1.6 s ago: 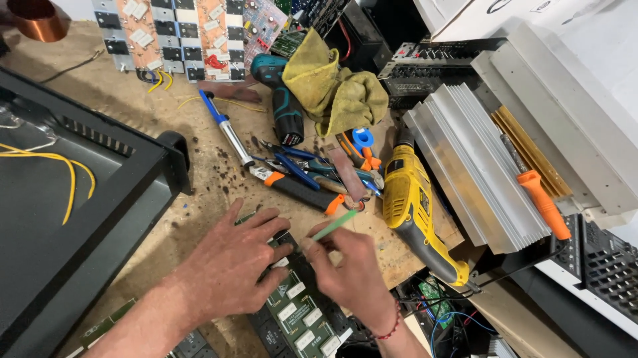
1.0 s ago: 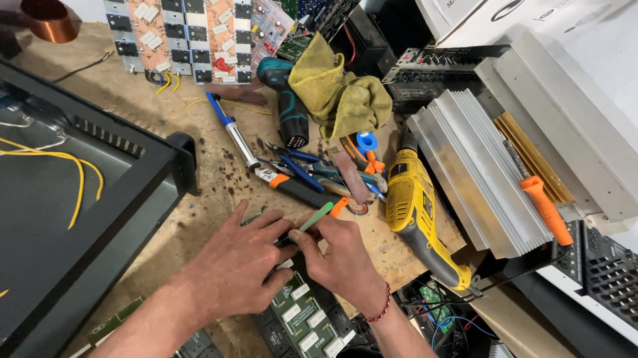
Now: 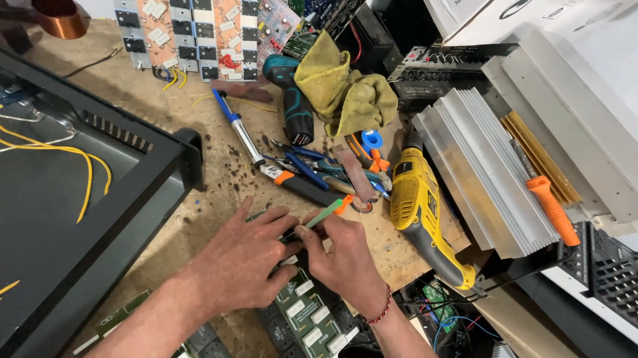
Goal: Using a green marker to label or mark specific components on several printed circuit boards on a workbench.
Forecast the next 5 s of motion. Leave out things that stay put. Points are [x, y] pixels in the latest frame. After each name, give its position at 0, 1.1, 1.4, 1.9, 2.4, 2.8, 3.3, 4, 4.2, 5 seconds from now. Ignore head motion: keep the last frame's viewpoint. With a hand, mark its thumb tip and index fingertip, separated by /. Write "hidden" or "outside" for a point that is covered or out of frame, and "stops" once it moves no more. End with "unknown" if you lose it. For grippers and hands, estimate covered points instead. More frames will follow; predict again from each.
green marker pen: [321, 216] [326, 213] [352, 208] [331, 203] [318, 208] [311, 211] [310, 206] stops
left hand: [293, 273]/[294, 249] [293, 273]/[294, 252] [297, 269]/[301, 249] [280, 241]/[283, 226] [275, 240]/[281, 225] [274, 239]/[277, 230] [288, 264]/[279, 228] [292, 274]/[275, 229] [291, 275]/[275, 231] [289, 276]/[267, 239]
right hand: [299, 228]/[307, 234] [301, 227]/[306, 224] [321, 217]/[328, 216] [302, 218]/[307, 222] [296, 221]/[301, 223] [293, 223]/[297, 225] [294, 221]/[297, 225] [295, 218]/[297, 221] stops

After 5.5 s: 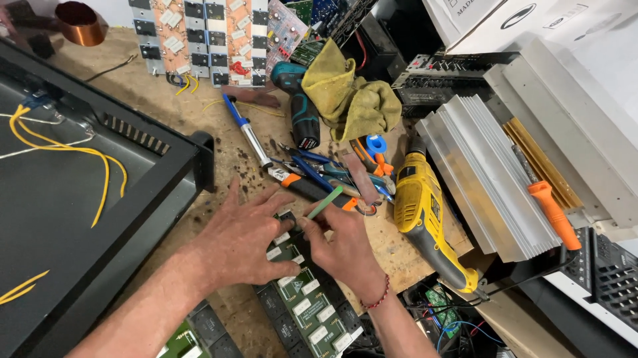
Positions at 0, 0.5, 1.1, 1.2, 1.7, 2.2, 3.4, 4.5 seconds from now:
green marker pen: [323, 204] [314, 191] [307, 191] [306, 192] [303, 197] [304, 196] [306, 188] [427, 318]
left hand: [296, 274]/[276, 235] [298, 275]/[270, 241] [298, 273]/[274, 238] [297, 273]/[276, 238] [298, 274]/[276, 240] [297, 273]/[279, 239] [306, 272]/[286, 234] [297, 270]/[300, 226]
right hand: [302, 220]/[303, 222] [295, 205]/[297, 209] [290, 205]/[289, 210] [291, 207]/[288, 211] [292, 209]/[287, 211] [293, 208]/[288, 212] [288, 204]/[286, 202] [400, 317]/[397, 310]

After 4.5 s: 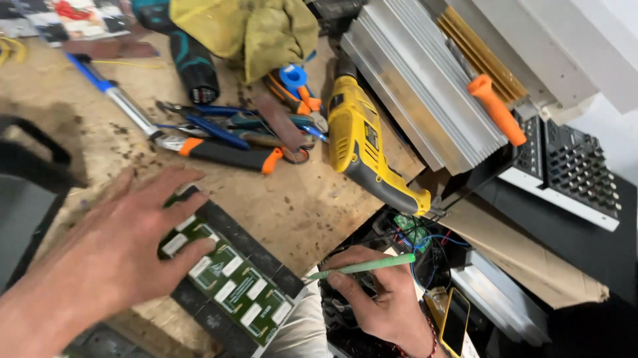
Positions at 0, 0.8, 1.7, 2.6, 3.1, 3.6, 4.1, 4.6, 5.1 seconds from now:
green marker pen: [361, 266] [352, 278] [332, 288] [321, 291] [319, 287] [321, 287] [319, 288] [322, 286] [368, 264]
left hand: [215, 249]/[209, 198] [270, 340]/[299, 276] [274, 331]/[285, 295] [277, 330]/[285, 292] [277, 330]/[283, 295] [277, 330]/[284, 293] [275, 331]/[281, 294] [275, 329]/[281, 295] [275, 334]/[292, 291]
right hand: [330, 274]/[327, 266] [320, 279]/[318, 273] [306, 289]/[306, 282] [297, 294]/[299, 291] [293, 293]/[297, 288] [295, 293]/[296, 288] [295, 293]/[297, 288] [296, 294]/[299, 283] [323, 272]/[322, 271]

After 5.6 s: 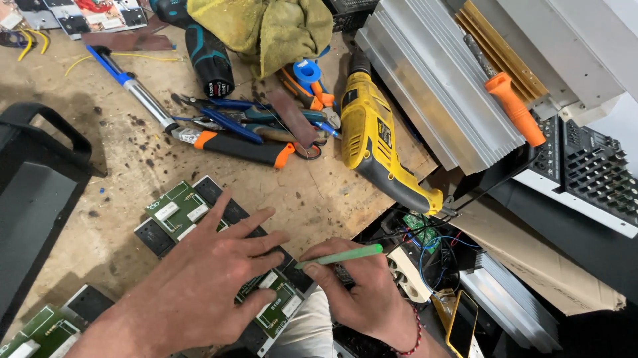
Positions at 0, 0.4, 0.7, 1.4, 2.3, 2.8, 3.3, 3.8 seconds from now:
green marker pen: [339, 257] [335, 255] [326, 260] [304, 267] [314, 268] [314, 270] [312, 265] [317, 264]
left hand: [272, 296]/[282, 260] [285, 319]/[294, 283] [288, 316]/[295, 280] [286, 312]/[274, 290] [287, 314]/[281, 289] [287, 314]/[292, 291] [288, 311]/[289, 294] [288, 314]/[286, 295]
right hand: [308, 266]/[305, 258] [307, 265]/[305, 258] [299, 268]/[300, 263] [283, 272]/[289, 270] [290, 270]/[288, 270] [293, 272]/[294, 272] stops

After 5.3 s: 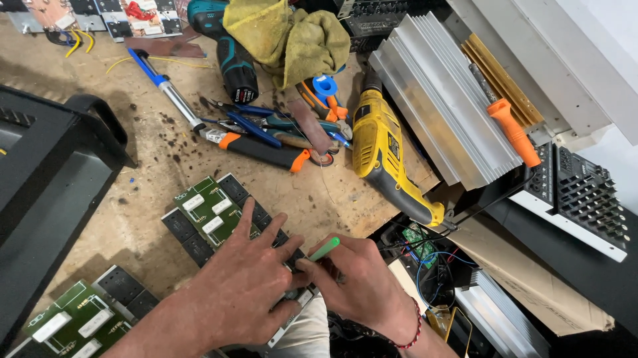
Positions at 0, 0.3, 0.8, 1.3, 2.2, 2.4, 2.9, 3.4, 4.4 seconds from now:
green marker pen: [322, 251] [330, 265] [330, 259] [323, 258] [405, 233] [394, 235] [383, 241] [386, 296] [306, 337]
left hand: [299, 308]/[293, 288] [300, 309]/[291, 290] [299, 309]/[292, 292] [299, 308]/[288, 292] [298, 309]/[302, 289] [305, 319]/[323, 253] [305, 291]/[311, 271] [285, 308]/[308, 271] [258, 320]/[285, 256]
right hand: [303, 262]/[314, 264] [311, 265]/[309, 268] [311, 264]/[307, 264] [305, 264]/[307, 264] [373, 235]/[366, 226] [368, 232]/[358, 230] [354, 239]/[348, 235] [347, 293]/[340, 282] [267, 341]/[269, 327]

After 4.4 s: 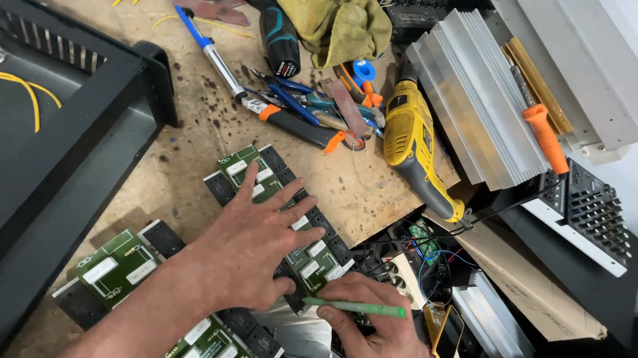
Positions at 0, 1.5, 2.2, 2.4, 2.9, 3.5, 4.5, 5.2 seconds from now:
green marker pen: [355, 307] [339, 311] [337, 311] [339, 310] [337, 307] [382, 289] [333, 279] [316, 291]
right hand: [317, 307]/[316, 295] [310, 310]/[308, 296] [305, 306]/[305, 299] [305, 306]/[306, 298] [307, 306]/[307, 300] [342, 285]/[339, 280] [299, 281]/[304, 273] [288, 285]/[294, 278]

